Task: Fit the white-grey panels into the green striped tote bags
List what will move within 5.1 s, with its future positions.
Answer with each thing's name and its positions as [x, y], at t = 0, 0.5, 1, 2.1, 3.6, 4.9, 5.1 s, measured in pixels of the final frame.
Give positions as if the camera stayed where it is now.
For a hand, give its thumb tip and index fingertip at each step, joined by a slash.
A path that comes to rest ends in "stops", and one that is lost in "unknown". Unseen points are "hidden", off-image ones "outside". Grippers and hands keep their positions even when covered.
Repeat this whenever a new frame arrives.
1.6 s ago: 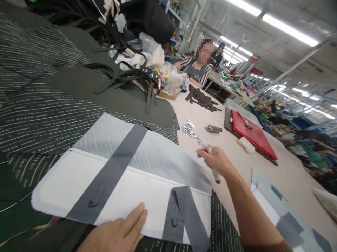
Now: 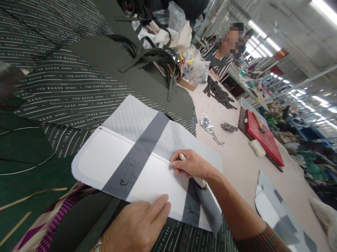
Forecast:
green striped bag panel with white-grey back: [150, 162] [156, 161] hidden [155, 156] [147, 154] [151, 155] [150, 155]
white-handled hand tool: [195, 175] [197, 180] [184, 165] [181, 168] [189, 169] [185, 165] [185, 167]
right hand: [173, 165]/[172, 165] [175, 165]/[172, 164] [176, 165]/[175, 168] [175, 165]/[172, 166] [211, 155]/[210, 158] [219, 153]/[212, 153] [221, 155]/[214, 154]

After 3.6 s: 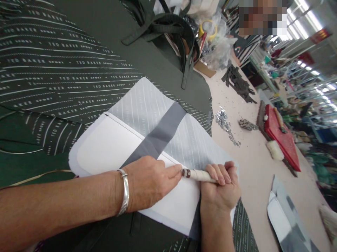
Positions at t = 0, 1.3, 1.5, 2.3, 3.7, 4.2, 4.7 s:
green striped bag panel with white-grey back: [155, 157] [157, 154] [157, 153] [162, 156] [177, 154] [292, 226] outside
white-handled hand tool: [203, 176] [206, 178] [205, 179] [178, 152] outside hidden hidden
left hand: [169, 181]/[180, 175] [168, 180]/[178, 177] [168, 181]/[177, 177] [165, 177]/[167, 180] unknown
right hand: [234, 163]/[233, 166] [258, 170]/[250, 170] [259, 172]/[251, 171] [165, 129]/[158, 138] outside outside unknown

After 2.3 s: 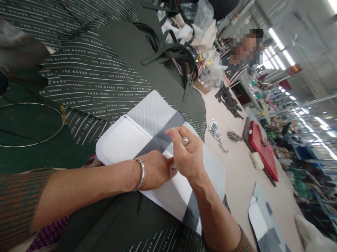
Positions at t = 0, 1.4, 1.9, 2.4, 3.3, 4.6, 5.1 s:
green striped bag panel with white-grey back: [161, 157] [175, 155] [268, 225] outside stops
green striped bag panel with white-grey back: [142, 228] [142, 228] [142, 228] [142, 228] [159, 207] hidden hidden
white-handled hand tool: [182, 147] outside hidden hidden outside [207, 241] [207, 240]
small dark metal snap: hidden hidden hidden [199, 231] [194, 231] [192, 240] [191, 240]
right hand: [174, 131]/[167, 137] outside outside unknown

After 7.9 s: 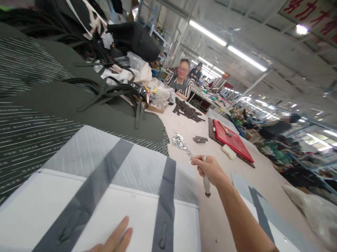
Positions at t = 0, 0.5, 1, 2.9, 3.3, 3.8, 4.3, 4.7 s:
green striped bag panel with white-grey back: hidden hidden [107, 202] [115, 207] [120, 202] stops
white-handled hand tool: [206, 178] [196, 170] [181, 189] [167, 227] [163, 203] [161, 202] [151, 202] [151, 207]
small silver washer: [191, 162] [182, 155] [167, 171] [141, 206] stops
right hand: [191, 158]/[191, 163] [183, 156]/[183, 158] [164, 171]/[168, 172] [184, 191]/[179, 194] [190, 177]/[185, 181] [184, 178]/[181, 183] [182, 178]/[175, 184] [181, 184]/[174, 191]

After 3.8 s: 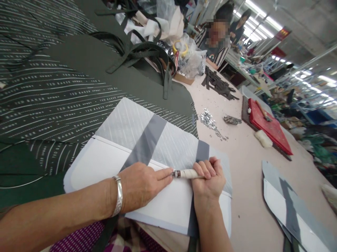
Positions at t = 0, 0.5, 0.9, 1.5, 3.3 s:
white-handled hand tool: [191, 174] [188, 173] [191, 178] [184, 172] hidden
left hand: [160, 183]/[171, 178] [159, 184]/[170, 179] [159, 184]/[172, 178] [158, 184]/[164, 181] unknown
right hand: [217, 157]/[215, 162] [225, 158]/[217, 162] [228, 165]/[220, 169] [183, 152]/[172, 159] unknown

